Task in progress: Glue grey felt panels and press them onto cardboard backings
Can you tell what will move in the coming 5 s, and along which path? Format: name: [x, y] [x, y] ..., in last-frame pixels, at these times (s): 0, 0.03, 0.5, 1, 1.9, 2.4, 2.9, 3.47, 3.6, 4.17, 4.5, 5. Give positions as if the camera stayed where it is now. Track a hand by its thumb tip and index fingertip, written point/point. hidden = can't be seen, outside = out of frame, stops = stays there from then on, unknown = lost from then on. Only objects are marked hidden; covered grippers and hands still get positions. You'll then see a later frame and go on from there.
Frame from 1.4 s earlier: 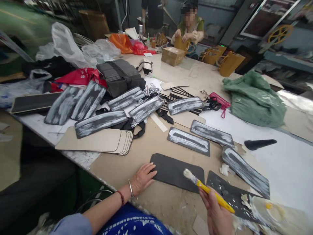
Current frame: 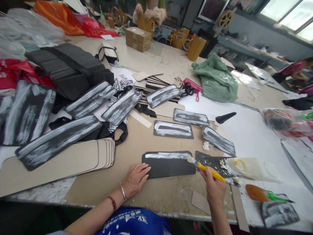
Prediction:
yellow-handled glue brush: [206, 170] [204, 170] [167, 177] [207, 177] [184, 181] [172, 167] [198, 165] [190, 177] [181, 178] [169, 182] [162, 179] [195, 175]
left hand: [146, 174]/[150, 167] [145, 172]/[150, 165] [141, 172]/[148, 169] [144, 176]/[148, 171] [143, 176]/[146, 173] [144, 177]/[146, 173] [145, 178]/[146, 173] [145, 178]/[147, 172] [142, 173]/[146, 167] [145, 166]/[144, 164] [146, 168]/[143, 170] [144, 169]/[142, 172]
right hand: [205, 169]/[204, 167] [203, 170]/[203, 168] [170, 178]/[169, 175] [210, 177]/[208, 176] [182, 183]/[182, 178] [170, 167]/[169, 165] [198, 164]/[197, 163] [188, 180]/[186, 173] [181, 182]/[178, 174] [168, 187]/[166, 177] [165, 181]/[162, 175] [194, 178]/[192, 173]

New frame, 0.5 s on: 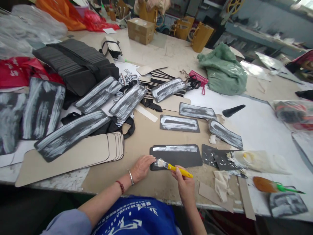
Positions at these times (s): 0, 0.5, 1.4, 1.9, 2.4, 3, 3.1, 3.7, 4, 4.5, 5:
yellow-handled glue brush: [175, 169] [214, 169] [192, 172] [179, 159] [205, 157] [198, 168] [189, 169] [177, 173] [170, 170] [203, 166] [191, 159]
left hand: [149, 164]/[156, 161] [152, 168]/[156, 164] [151, 168]/[154, 165] [152, 168]/[154, 165] [153, 169]/[154, 165] [153, 169]/[156, 165] [150, 165]/[154, 159] [153, 159]/[152, 157] [154, 161]/[151, 162] stops
right hand: [178, 169]/[176, 167] [218, 168]/[215, 168] [191, 174]/[190, 170] [178, 159]/[177, 157] [206, 156]/[204, 156] [196, 171]/[194, 164] [189, 172]/[186, 165] [177, 177]/[174, 168] [173, 172]/[171, 166] [201, 170]/[199, 165] [191, 161]/[188, 155]

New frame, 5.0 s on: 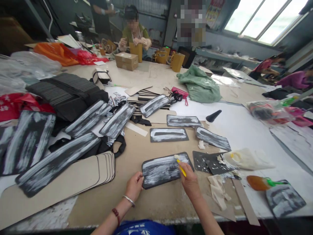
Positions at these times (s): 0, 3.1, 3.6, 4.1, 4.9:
yellow-handled glue brush: [181, 167] [248, 159] [263, 165] [249, 178] [172, 164]
grey felt panel: [167, 170] [138, 99] stops
right hand: [181, 169]/[177, 164] [248, 159]/[243, 158] [262, 164]/[254, 165] [246, 172]/[242, 174] [172, 162]/[171, 163]

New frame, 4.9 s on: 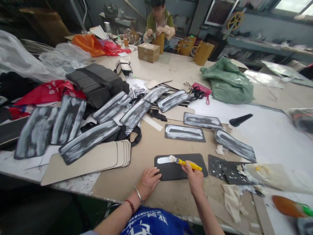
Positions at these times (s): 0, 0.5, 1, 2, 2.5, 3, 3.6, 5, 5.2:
yellow-handled glue brush: [186, 164] hidden hidden [203, 165] [172, 167] [215, 171] [181, 176] stops
left hand: [158, 179]/[161, 176] [156, 172]/[160, 167] [154, 175]/[160, 169] [156, 181]/[161, 174] [155, 184]/[162, 176] [154, 183]/[161, 176] [153, 173]/[157, 167] [154, 159]/[159, 157] [154, 157]/[158, 158]

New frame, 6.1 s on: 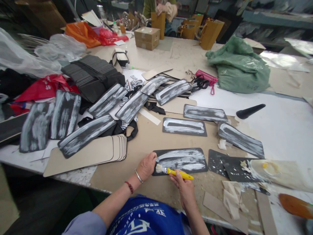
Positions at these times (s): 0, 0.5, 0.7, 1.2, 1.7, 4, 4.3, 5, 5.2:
yellow-handled glue brush: [175, 172] [184, 175] [221, 180] [190, 178] [207, 170] [230, 194] [177, 164] [213, 161] [210, 163]
grey felt panel: [179, 161] [179, 161] [177, 162] [178, 163] [174, 165] [254, 130] stops
grey felt panel: hidden hidden hidden hidden hidden [182, 162] [178, 162] [176, 162] [175, 161]
left hand: [154, 158]/[157, 158] [153, 161]/[155, 163] [151, 162]/[154, 163] [151, 165]/[152, 166] [151, 166]/[151, 166] [169, 145]/[166, 151] [157, 175]/[162, 171] [155, 174]/[160, 170] [153, 171]/[159, 168]
right hand: [177, 171]/[175, 170] [187, 175]/[185, 173] [220, 180]/[218, 178] [188, 181]/[187, 175] [204, 171]/[204, 167] [230, 194]/[220, 186] [178, 164]/[176, 161] [216, 159]/[211, 164] [209, 163]/[209, 160]

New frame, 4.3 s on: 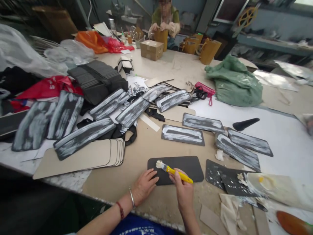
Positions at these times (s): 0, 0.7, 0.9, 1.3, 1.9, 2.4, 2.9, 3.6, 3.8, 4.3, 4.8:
yellow-handled glue brush: [175, 172] [211, 171] [208, 173] [216, 189] [288, 193] [288, 194] [229, 198] [183, 183] [205, 189] hidden hidden
left hand: [153, 183]/[159, 179] [152, 182]/[157, 178] [149, 178]/[156, 176] [150, 179]/[156, 177] [150, 177]/[158, 177] [153, 181]/[158, 176] [149, 166]/[155, 162] [142, 173]/[154, 169] stops
right hand: [176, 172]/[174, 170] [214, 169]/[209, 175] [206, 173]/[206, 170] [219, 192]/[217, 187] [293, 196]/[289, 196] [280, 190]/[277, 193] [231, 200]/[230, 198] [184, 184]/[184, 182] [204, 188]/[203, 186] unknown

